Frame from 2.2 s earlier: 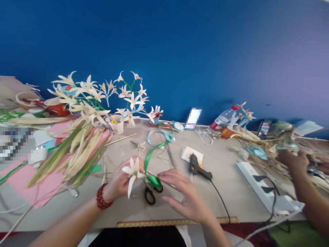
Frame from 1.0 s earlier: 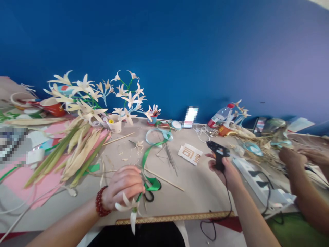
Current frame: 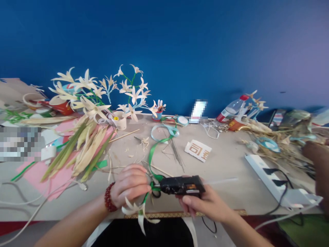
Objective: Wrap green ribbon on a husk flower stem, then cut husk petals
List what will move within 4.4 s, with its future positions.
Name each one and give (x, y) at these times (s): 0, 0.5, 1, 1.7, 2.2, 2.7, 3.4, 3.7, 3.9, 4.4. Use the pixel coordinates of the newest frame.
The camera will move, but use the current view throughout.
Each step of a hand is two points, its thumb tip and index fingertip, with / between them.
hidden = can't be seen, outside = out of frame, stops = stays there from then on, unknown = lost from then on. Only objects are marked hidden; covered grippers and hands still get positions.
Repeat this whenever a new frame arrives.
black hot glue gun: (182, 186) (180, 185) (179, 184) (177, 184) (177, 184) (176, 183) (178, 178) (178, 177) (177, 177) (182, 174)
white husk flower with stem: (140, 209) (137, 205) (137, 205) (136, 206) (136, 206) (140, 207) (141, 205) (144, 206) (148, 207) (147, 206)
right hand: (182, 198)/(179, 199) (178, 194)/(184, 209) (175, 193)/(182, 210) (174, 194)/(182, 209) (173, 192)/(181, 207) (173, 192)/(182, 209) (175, 186)/(182, 205) (176, 180)/(180, 198) (174, 179)/(179, 197) (180, 174)/(183, 195)

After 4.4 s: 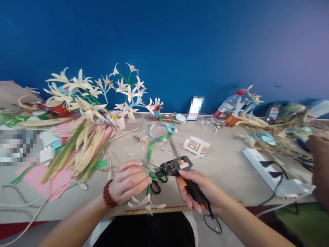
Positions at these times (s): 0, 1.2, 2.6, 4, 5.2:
black hot glue gun: (180, 169) (198, 157) stops
white husk flower with stem: (147, 202) (140, 148) (133, 161) (134, 156) (136, 152)
green satin ribbon: (150, 156) (153, 164) (156, 161) (150, 168) (145, 172)
left hand: (146, 182)/(151, 182) (147, 158)/(148, 159) (145, 170)/(145, 171) (145, 165)/(145, 169) (147, 160)/(147, 161)
right hand: (178, 169)/(182, 190) (195, 163)/(193, 154) (153, 165)/(161, 165) (144, 171)/(146, 166) (149, 163)/(152, 165)

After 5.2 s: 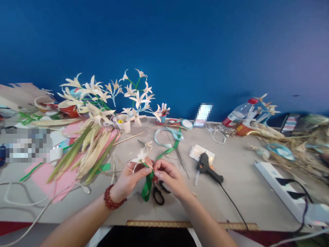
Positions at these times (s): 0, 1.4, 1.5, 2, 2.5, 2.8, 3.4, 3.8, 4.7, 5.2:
white husk flower with stem: (141, 159) (145, 155) (144, 155) (145, 153) (147, 150) (147, 149) (165, 142) (157, 154) (156, 174) (154, 170)
green satin ribbon: (149, 182) (149, 180) (149, 180) (148, 180) (150, 178) (148, 177) (155, 173) (152, 177) (149, 195) (148, 192)
left hand: (151, 168)/(151, 170) (153, 164)/(153, 165) (152, 164)/(153, 164) (153, 164)/(152, 166) (147, 159)/(149, 159) (147, 158)/(145, 164) (147, 156)/(146, 152) (150, 163)/(153, 159) (153, 177)/(156, 173) (153, 175)/(156, 172)
right hand: (154, 172)/(157, 174) (157, 168)/(156, 171) (157, 168)/(156, 171) (156, 167)/(156, 170) (157, 164)/(159, 167) (158, 164)/(159, 167) (171, 157)/(172, 162) (166, 167)/(165, 170) (156, 173)/(154, 172) (156, 171)/(156, 173)

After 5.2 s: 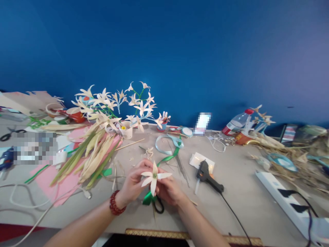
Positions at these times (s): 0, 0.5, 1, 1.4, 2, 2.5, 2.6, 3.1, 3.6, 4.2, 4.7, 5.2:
white husk flower with stem: (155, 176) (148, 158) (147, 157) (146, 158) (147, 155) (143, 153) (140, 152) (138, 151) (138, 150) (147, 161) hidden hidden
green satin ribbon: (148, 198) (144, 182) (152, 183) (152, 184) (154, 183) (155, 177) (153, 181) (154, 181) (163, 182) (165, 171) stops
black-handled scissors: (158, 204) (158, 204) (158, 204) (158, 204) (158, 204) (158, 204) (158, 197) (175, 190) (208, 199) (169, 193) stops
left hand: (154, 180)/(157, 177) (152, 168)/(152, 167) (154, 169)/(153, 170) (154, 168)/(153, 170) (155, 171)/(153, 172) (151, 165)/(149, 167) (149, 163)/(148, 164) (147, 161)/(144, 164) (146, 160)/(144, 163) (158, 173)/(154, 177) (161, 180)/(158, 183) (161, 179)/(157, 183)
right hand: (156, 177)/(157, 179) (157, 172)/(158, 175) (156, 171)/(157, 175) (158, 170)/(157, 176) (158, 169)/(158, 175) (162, 187)/(165, 190) (164, 201)/(166, 196) (187, 199)/(185, 196) (216, 211)/(219, 208) (170, 201)/(175, 203) (170, 205)/(171, 203) (169, 202)/(172, 204)

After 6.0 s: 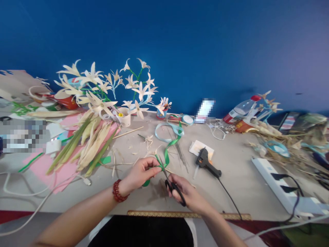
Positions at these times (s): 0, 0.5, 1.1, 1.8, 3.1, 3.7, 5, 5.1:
green satin ribbon: (167, 159) (166, 159) (166, 159) (166, 158) (167, 168) (156, 174) stops
black-handled scissors: (169, 182) (169, 182) (170, 183) (171, 183) (196, 186) (221, 174) (172, 180) (176, 181)
left hand: (162, 168)/(157, 171) (161, 168)/(157, 170) (162, 168)/(156, 168) (160, 170)/(156, 170) (167, 177)/(163, 173) (177, 169)/(175, 170) (165, 156)/(164, 157) (159, 147)/(159, 149)
right hand: (173, 191)/(172, 189) (171, 194)/(173, 188) (172, 197)/(176, 189) (172, 196)/(179, 188) (188, 194)/(199, 194) (211, 180)/(207, 175) (176, 178)/(171, 187) (182, 182)/(176, 189)

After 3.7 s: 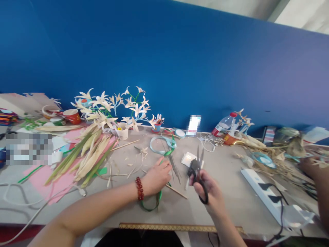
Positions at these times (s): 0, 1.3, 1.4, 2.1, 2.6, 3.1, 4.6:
green satin ribbon: (157, 199) (157, 199) (157, 199) (155, 173) (162, 147) stops
black-handled scissors: (198, 176) (161, 185) (163, 185) (219, 166) (229, 181) (219, 179) (219, 179)
thin wooden skewer: (174, 190) (174, 190) (174, 190) (174, 190) (174, 190) (174, 190) (160, 167)
left hand: (168, 179)/(167, 180) (156, 164)/(156, 165) (151, 156)/(151, 159) (158, 154)/(158, 156) (151, 148)/(153, 150) (134, 174)/(137, 169) (158, 186)/(156, 162)
right hand: (193, 182)/(193, 181) (165, 185)/(162, 196) (171, 188)/(167, 197) (213, 167)/(219, 172) (226, 180)/(235, 187) (189, 175)/(190, 177) (166, 177)/(166, 179)

